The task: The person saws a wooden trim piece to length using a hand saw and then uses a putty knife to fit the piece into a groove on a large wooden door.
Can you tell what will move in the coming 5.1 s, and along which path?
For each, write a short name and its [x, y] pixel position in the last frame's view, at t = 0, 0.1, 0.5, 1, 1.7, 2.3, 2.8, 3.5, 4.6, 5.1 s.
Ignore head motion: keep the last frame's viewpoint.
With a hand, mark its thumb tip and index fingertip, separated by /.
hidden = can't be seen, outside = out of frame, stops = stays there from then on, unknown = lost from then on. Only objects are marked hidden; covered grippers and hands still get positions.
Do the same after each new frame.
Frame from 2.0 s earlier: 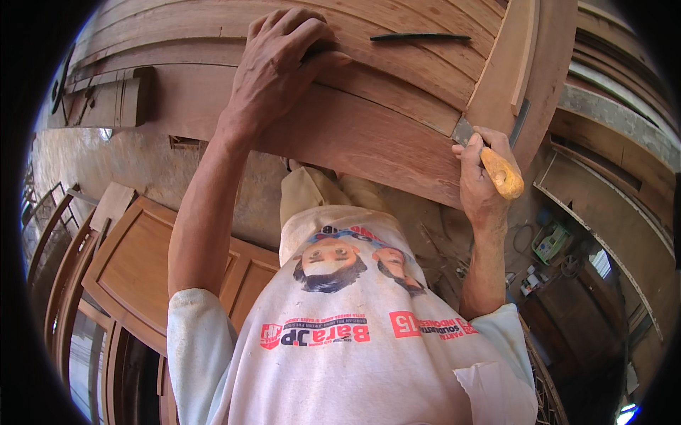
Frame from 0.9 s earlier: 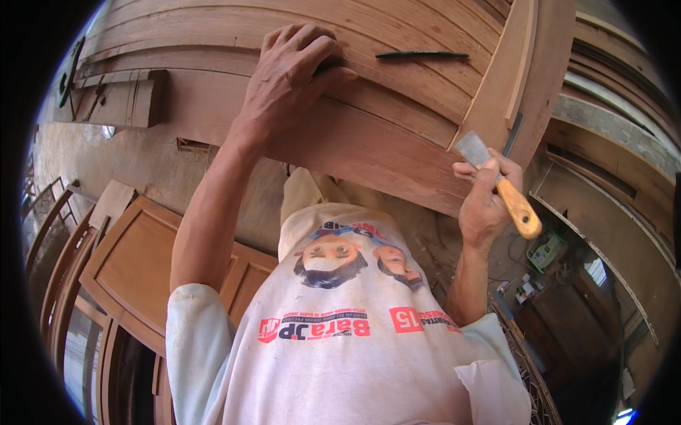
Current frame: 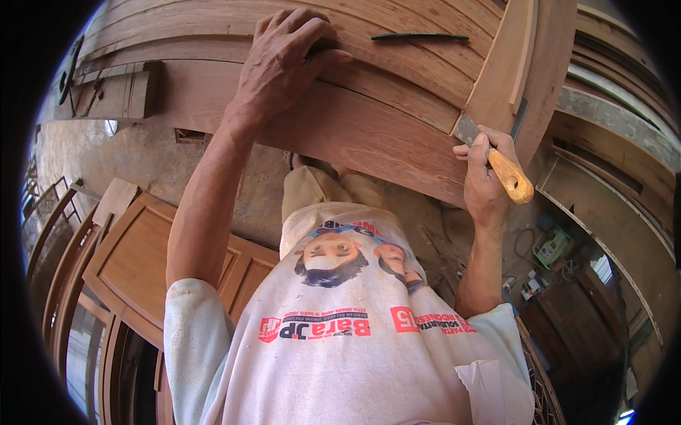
putty knife with yellow wooden handle: [494, 159] [492, 156] [484, 152] [498, 161] [499, 154] [492, 149] [512, 164] [489, 142] [496, 148] [498, 156]
right hand: [480, 136]/[477, 132] [479, 135]/[475, 130] [473, 130]/[469, 131] [490, 143]/[478, 138] [478, 138]/[474, 132] [466, 142]/[465, 136] [483, 147]/[487, 141] [465, 138]/[465, 136] [476, 130]/[473, 122] [487, 138]/[480, 132]

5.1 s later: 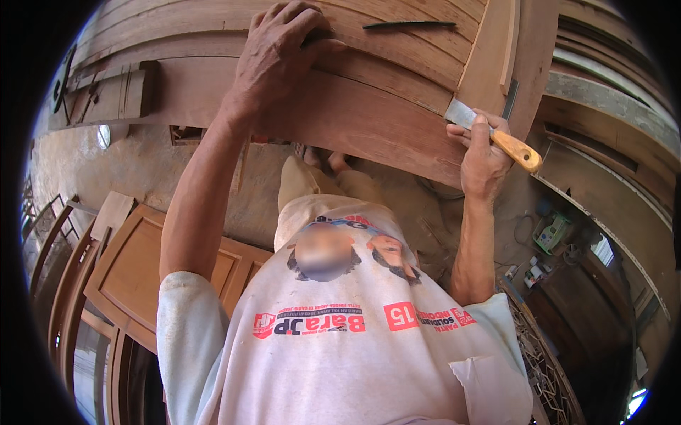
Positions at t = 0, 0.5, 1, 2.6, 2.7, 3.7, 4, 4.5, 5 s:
putty knife with yellow wooden handle: [494, 135] [497, 132] [511, 119] [507, 144] [507, 142] [483, 121] [483, 122] [515, 127] [516, 138]
long wooden trim strip: [215, 28] [216, 25] [217, 26] [210, 47] stops
left hand: [338, 43]/[322, 27] [341, 41]/[323, 27] [342, 37]/[323, 24] [316, 63]/[308, 47] [316, 62]/[308, 46] [320, 58]/[310, 36] [322, 59]/[312, 37] [318, 61]/[310, 40] [315, 68]/[305, 52]
right hand: [481, 117]/[474, 113] [481, 112]/[475, 108] [490, 94]/[481, 89] [490, 122]/[485, 111] [489, 119]/[483, 109] [466, 107]/[466, 111] [464, 107]/[461, 111] [499, 112]/[488, 117] [500, 126]/[492, 129]

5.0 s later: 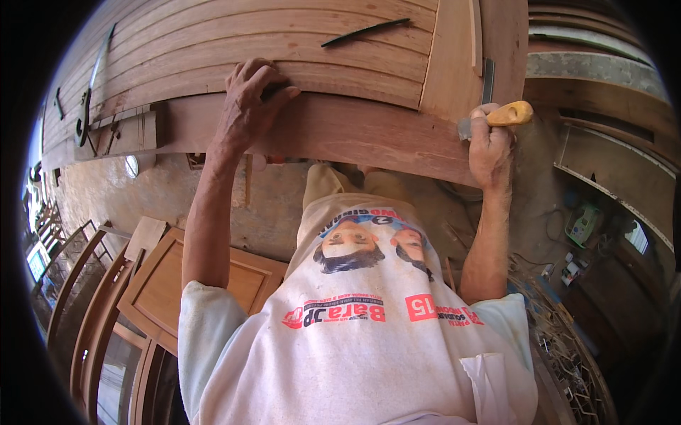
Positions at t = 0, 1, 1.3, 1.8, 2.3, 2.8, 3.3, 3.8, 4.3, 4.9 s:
putty knife with yellow wooden handle: [496, 118] [456, 99] [453, 106] [459, 125] stops
short wooden trim strip: [476, 32] [476, 32] [476, 32] [466, 8] outside outside outside outside outside outside
long wooden trim strip: [199, 90] [247, 87] [245, 90] [223, 89] [216, 90] [219, 93] [222, 91] [221, 90] [217, 96] [225, 93]
left hand: [293, 91]/[282, 80] [385, 103]/[364, 91] [386, 105]/[359, 93] [373, 99]/[350, 92] [378, 98]/[357, 91] [385, 99]/[362, 92] [383, 96]/[362, 91] [384, 97]/[364, 90] [384, 107]/[354, 95] [384, 103]/[357, 92]
right hand: [479, 110]/[473, 116] [442, 112]/[452, 107] [458, 114]/[470, 106] [457, 28]/[467, 26] [450, 35]/[457, 38] [423, 54]/[436, 54] [411, 50]/[433, 49] [425, 60]/[418, 46] [419, 71]/[411, 63] [418, 79]/[409, 67]

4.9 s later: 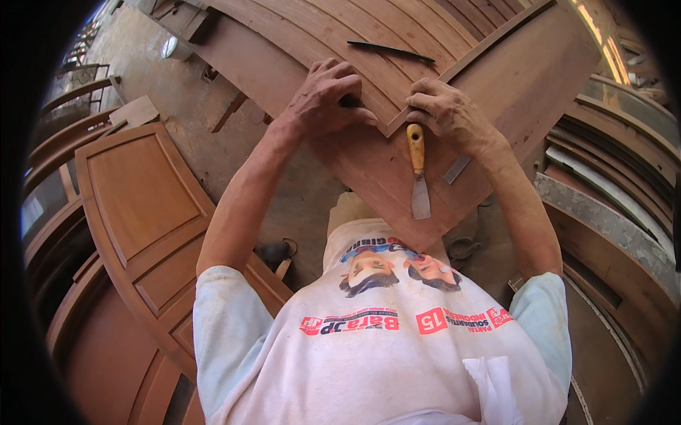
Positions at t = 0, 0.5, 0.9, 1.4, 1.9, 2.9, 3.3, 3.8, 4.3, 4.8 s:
short wooden trim strip: [476, 51] [465, 50] [441, 31] [441, 31] [441, 31] [461, 44] [456, 59] [456, 64] [474, 45] [484, 44]
long wooden trim strip: [261, 35] [268, 39] [244, 35] [244, 35] [244, 35] [244, 35] [244, 35] hidden hidden hidden
left hand: [370, 119]/[353, 96] [365, 121]/[366, 102] [341, 100]/[331, 69] [327, 98]/[309, 67] [273, 98]/[253, 90] [477, 50]/[461, 44] [473, 55]/[459, 51] [473, 59]/[461, 54] [521, 26]/[513, 10] [531, 17]/[528, 9]
right hand: [410, 115]/[410, 103] [406, 112]/[407, 90] [528, 143]/[532, 130] [505, 236]/[506, 232] [512, 223]/[510, 222] [539, 8]/outside [533, 12]/[528, 3] outside outside outside

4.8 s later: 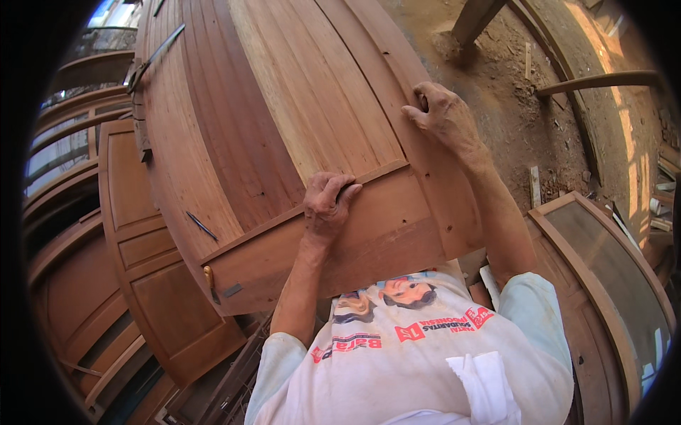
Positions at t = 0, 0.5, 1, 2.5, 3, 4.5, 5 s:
short wooden trim strip: [303, 207] [308, 208] [309, 212] [287, 211] [288, 211] [276, 217] [276, 217]
long wooden trim strip: [378, 48] [380, 68] outside outside outside outside outside
left hand: [358, 187]/[350, 180] [357, 189]/[349, 183] [358, 194]/[349, 188] [347, 172]/[329, 163] [318, 168]/[297, 163] [380, 101]/[367, 106] [384, 104]/[367, 104]
right hand: [406, 110]/[418, 97] [411, 110]/[419, 102] [417, 175]/[417, 167] [433, 119]/[432, 108] [542, 164]/[539, 165] [487, 35]/[485, 40] [475, 20]/[474, 25]

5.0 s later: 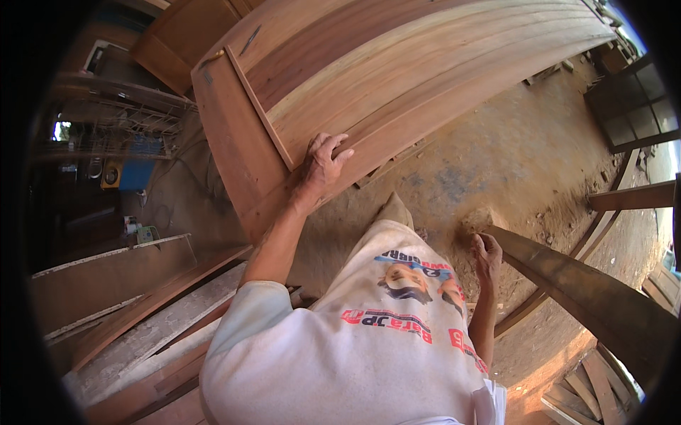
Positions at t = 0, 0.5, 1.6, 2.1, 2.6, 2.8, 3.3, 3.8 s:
long wooden trim strip: [447, 85] [435, 74] [501, 40] [515, 52] [538, 57] [537, 60] [493, 64] [534, 41]
left hand: [348, 152]/[345, 138] [354, 157]/[347, 147] [345, 165]/[336, 163] [336, 174]/[331, 181] [343, 167]/[336, 175] [356, 168]/[342, 173] [355, 170]/[342, 164] [345, 183]/[332, 175]
right hand: [476, 234]/[473, 235] [468, 193]/[467, 198] [481, 87]/[485, 71] [472, 94]/[481, 76] [464, 95]/[476, 81] [460, 101]/[474, 87] [471, 114]/[485, 96] [490, 79]/[502, 56]

